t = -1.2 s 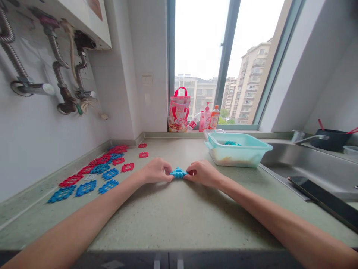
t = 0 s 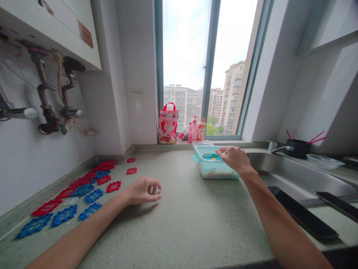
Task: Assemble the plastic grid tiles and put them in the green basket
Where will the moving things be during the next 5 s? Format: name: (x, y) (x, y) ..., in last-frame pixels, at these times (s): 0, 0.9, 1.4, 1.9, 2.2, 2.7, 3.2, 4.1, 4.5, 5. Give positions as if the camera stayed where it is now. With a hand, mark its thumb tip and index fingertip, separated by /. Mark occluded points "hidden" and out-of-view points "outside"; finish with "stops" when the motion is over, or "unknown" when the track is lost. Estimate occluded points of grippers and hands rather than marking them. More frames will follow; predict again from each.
teal-blue grid tile: (34, 226) (34, 226) (34, 226) (34, 226) (34, 226) (34, 226) (34, 226) (114, 231) (155, 213) (155, 213)
blue grid tile: (64, 215) (64, 215) (64, 215) (64, 215) (64, 215) (64, 215) (64, 215) (134, 230) (181, 212) (181, 212)
blue grid tile: (90, 211) (90, 211) (90, 211) (90, 211) (90, 211) (90, 211) (89, 214) (170, 211) (197, 209) (197, 209)
light blue grid tile: (83, 191) (83, 191) (83, 191) (83, 191) (83, 191) (83, 191) (83, 191) (132, 200) (171, 183) (171, 183)
small white grid tile: (70, 201) (70, 201) (70, 201) (70, 201) (70, 201) (70, 201) (70, 201) (70, 201) (70, 201) (178, 198)

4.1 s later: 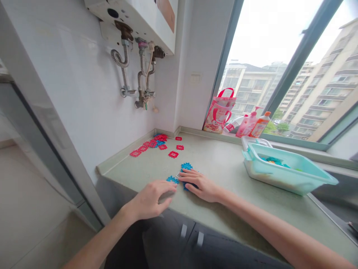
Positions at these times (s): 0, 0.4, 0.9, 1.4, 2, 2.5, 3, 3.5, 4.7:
teal-blue grid tile: (172, 180) (200, 182) stops
blue grid tile: (187, 186) (223, 191) stops
blue grid tile: (213, 186) (238, 196) stops
light blue grid tile: (186, 167) (220, 167) stops
blue grid tile stack: (159, 143) (159, 143) (161, 143) (162, 143) (165, 145) (165, 146) (168, 152) (177, 154) (184, 161)
small white grid tile: (145, 153) (145, 153) (218, 179) hidden hidden hidden hidden hidden hidden
left hand: (170, 200)/(179, 193) (189, 157)/(193, 157) (162, 140)/(163, 141) (163, 137)/(162, 134) (167, 140)/(165, 141) (163, 140)/(164, 142) (156, 149)/(151, 148) (167, 155)/(171, 154) (184, 161)/(182, 158)
right hand: (187, 187)/(177, 181) (216, 175)/(210, 175) (215, 177)/(214, 178) (268, 151)/(265, 148) (231, 170)/(225, 169) stops

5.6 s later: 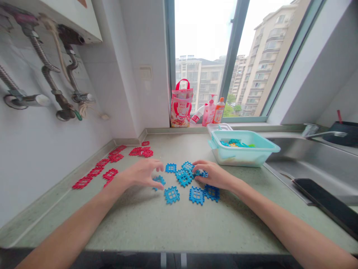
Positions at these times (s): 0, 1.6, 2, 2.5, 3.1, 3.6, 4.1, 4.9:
blue grid tile: (201, 174) (209, 181) (209, 181) (209, 181) (209, 181) (209, 181) (209, 181) hidden
light blue grid tile: (187, 167) (187, 167) (187, 167) (198, 171) (192, 165) (188, 164) (184, 161) hidden
blue grid tile stack: (184, 177) (184, 177) (184, 177) (185, 175) (182, 170) stops
left hand: (163, 189)/(163, 175) (169, 172)/(171, 161) (170, 169)/(171, 159) (186, 187)/(188, 173) (179, 175)/(182, 165) (181, 180)/(181, 163) (179, 180)/(178, 156) (181, 182)/(181, 160)
right hand: (196, 178)/(193, 174) (219, 245)/(203, 236) (194, 165)/(188, 158) (199, 176)/(195, 171) (193, 170)/(189, 165) (191, 167)/(187, 161) (186, 168)/(183, 160) (182, 180)/(179, 169)

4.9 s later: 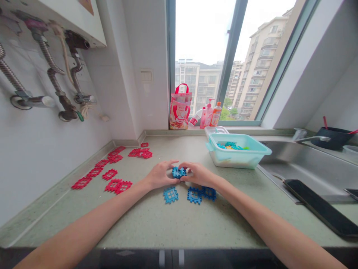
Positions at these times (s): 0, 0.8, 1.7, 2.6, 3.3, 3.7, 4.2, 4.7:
teal-blue grid tile: (171, 195) (171, 195) (171, 195) (171, 199) (180, 175) hidden hidden hidden
blue grid tile: (195, 196) (195, 196) (192, 188) hidden hidden hidden hidden hidden
blue grid tile: (209, 193) (209, 193) (209, 193) (209, 193) (209, 193) (209, 193) (191, 174) hidden
blue grid tile stack: (179, 173) (176, 172) (173, 168) (174, 170) (174, 172) (175, 171) (175, 174) (176, 176)
left hand: (179, 182)/(180, 162) (176, 180)/(175, 158) (174, 179)/(171, 154) (176, 180)/(173, 154) (176, 183)/(174, 154) (177, 183)/(174, 154) (177, 183)/(174, 154) (176, 182)/(172, 152)
right hand: (181, 180)/(178, 170) (197, 174)/(193, 166) (198, 196)/(189, 183) (174, 208)/(168, 203) (181, 183)/(175, 174) (191, 175)/(187, 163) (192, 175)/(189, 168) (175, 173)/(170, 169)

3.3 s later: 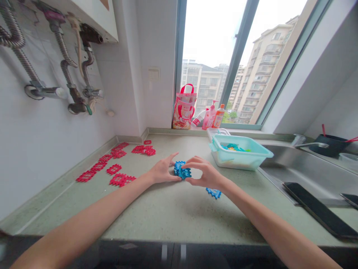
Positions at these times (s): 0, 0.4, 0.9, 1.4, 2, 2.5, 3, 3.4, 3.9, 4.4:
blue grid tile: (214, 192) (214, 192) (198, 172) hidden hidden hidden hidden hidden hidden hidden
blue grid tile stack: (180, 169) (181, 168) (181, 170) (182, 171) (184, 172) (207, 151) (242, 137) (234, 146) stops
left hand: (180, 180)/(178, 152) (181, 180)/(178, 152) (181, 181)/(179, 152) (180, 179)/(176, 150) (171, 180)/(175, 161) (172, 180)/(174, 162) (174, 179)/(174, 158) (174, 174)/(172, 153) (181, 183)/(185, 154) (192, 182)/(194, 185)
right hand: (186, 180)/(180, 171) (196, 173)/(192, 161) (197, 173)/(194, 166) (179, 171)/(174, 166) (179, 179)/(175, 168) (201, 153)/(197, 144) (237, 138)/(236, 130) (231, 142)/(234, 130) (173, 191)/(177, 153) (169, 204)/(162, 171)

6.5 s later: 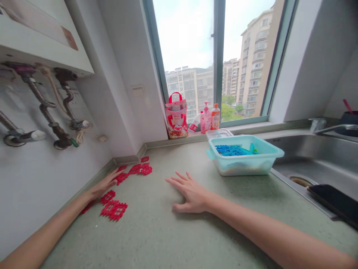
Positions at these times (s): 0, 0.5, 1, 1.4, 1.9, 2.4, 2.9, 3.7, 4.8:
bunch of red grid tiles: (95, 200) (124, 213) (156, 200) (154, 192) (154, 192) (155, 186) (160, 196) (164, 205) (164, 205)
left hand: (115, 182)/(122, 173) (128, 222)/(136, 189) (158, 203)/(164, 177) (130, 166)/(133, 164) (149, 169)/(153, 158) unknown
right hand: (174, 213)/(165, 180) (173, 211)/(165, 181) (171, 209)/(164, 182) (172, 206)/(164, 180) (171, 219)/(159, 192) (171, 211)/(171, 196) (174, 209)/(161, 197) (172, 256)/(158, 254) (172, 226)/(168, 225)

